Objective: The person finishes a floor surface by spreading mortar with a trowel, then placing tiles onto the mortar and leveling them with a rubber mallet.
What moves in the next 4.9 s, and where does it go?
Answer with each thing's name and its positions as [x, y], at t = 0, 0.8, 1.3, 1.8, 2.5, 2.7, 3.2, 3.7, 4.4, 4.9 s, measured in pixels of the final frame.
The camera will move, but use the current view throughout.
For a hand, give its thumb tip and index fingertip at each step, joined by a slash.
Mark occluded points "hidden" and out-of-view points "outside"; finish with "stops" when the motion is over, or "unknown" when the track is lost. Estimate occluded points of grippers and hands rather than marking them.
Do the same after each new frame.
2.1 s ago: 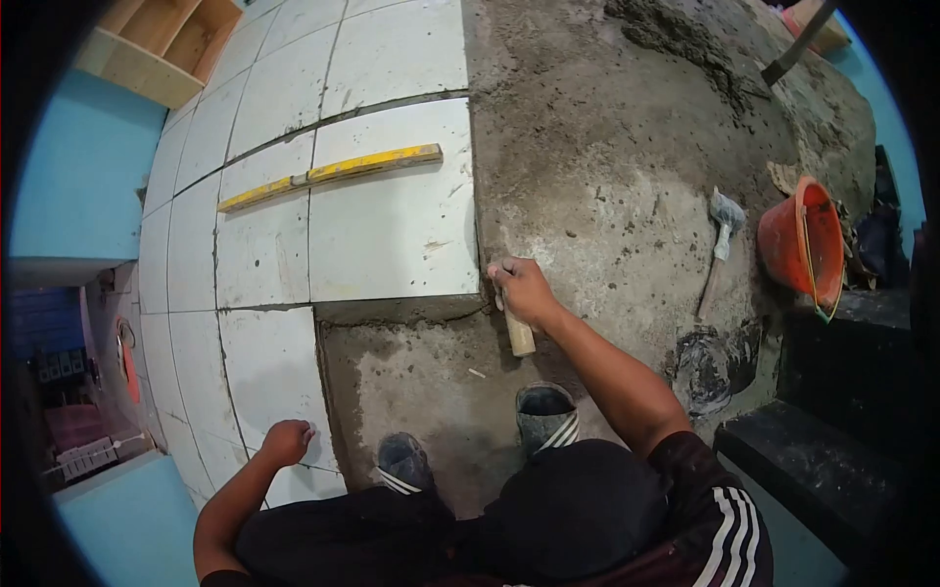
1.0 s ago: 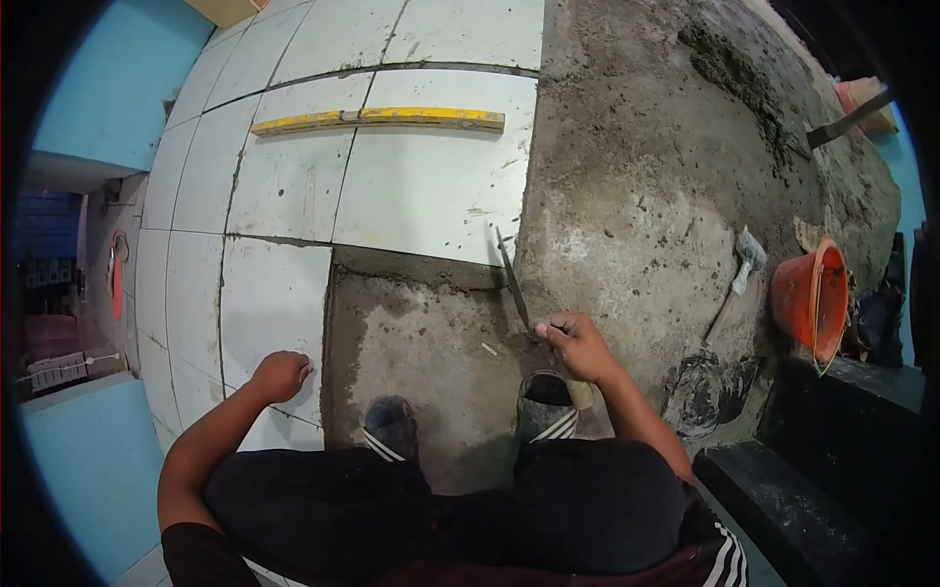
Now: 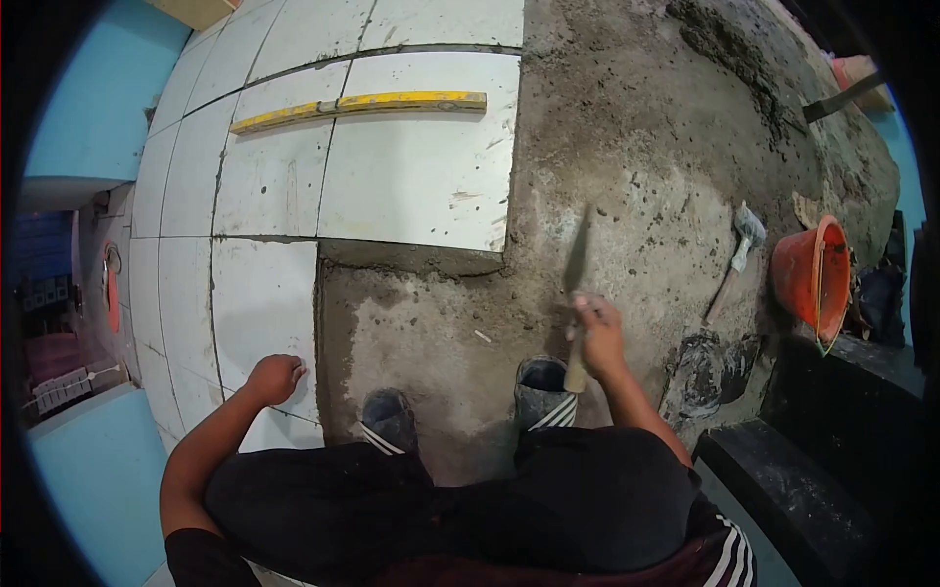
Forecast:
metal trowel with wooden handle: [574, 282] [515, 291] [512, 291] [520, 272] [519, 249] [518, 243] [522, 208] [525, 162] [532, 120] [532, 105]
right hand: [580, 297]/[571, 302] [522, 306]/[512, 309] [517, 304]/[509, 309] [528, 285]/[522, 295] [522, 251]/[516, 258] [519, 244]/[515, 258] [524, 209]/[519, 224] [530, 162]/[525, 175] [535, 119]/[531, 132] [537, 104]/[535, 117]

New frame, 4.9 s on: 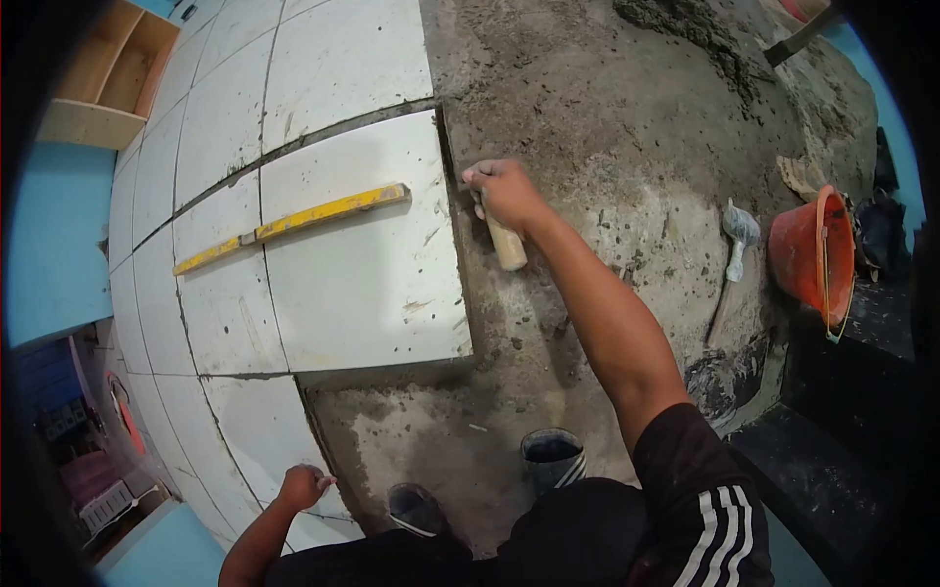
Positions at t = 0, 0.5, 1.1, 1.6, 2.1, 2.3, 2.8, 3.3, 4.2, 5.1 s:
metal trowel with wooden handle: [458, 179] [480, 329] [688, 287] [602, 362] [504, 437] [446, 441] [402, 438] [476, 444] [403, 410] [481, 417]
right hand: [464, 176]/[466, 192] [491, 331]/[490, 343] [700, 323]/[698, 305] [624, 399]/[618, 382] [538, 460]/[530, 448] [499, 461]/[478, 448] [467, 458]/[432, 442] [529, 448]/[491, 441] [467, 411]/[432, 404] [545, 434]/[519, 419]

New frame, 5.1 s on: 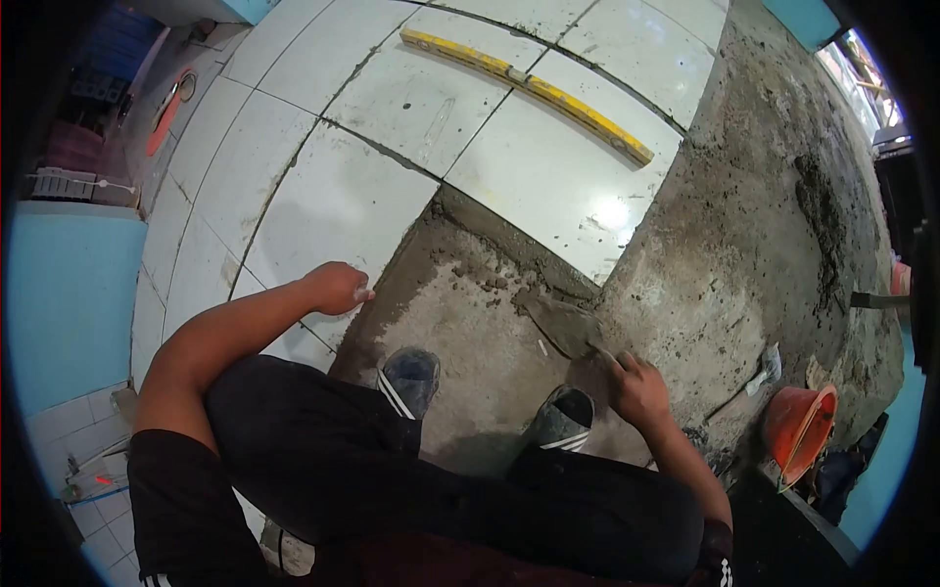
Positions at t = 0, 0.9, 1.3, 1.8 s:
metal trowel with wooden handle: [576, 335] [524, 268] [549, 273] [709, 326]
left hand: [369, 297]/[354, 292] [377, 295]/[360, 292] [363, 293]/[361, 291] [368, 294]/[372, 287]
right hand: [613, 380]/[604, 355] [562, 316]/[550, 288] [581, 326]/[585, 295] [694, 350]/[705, 344]

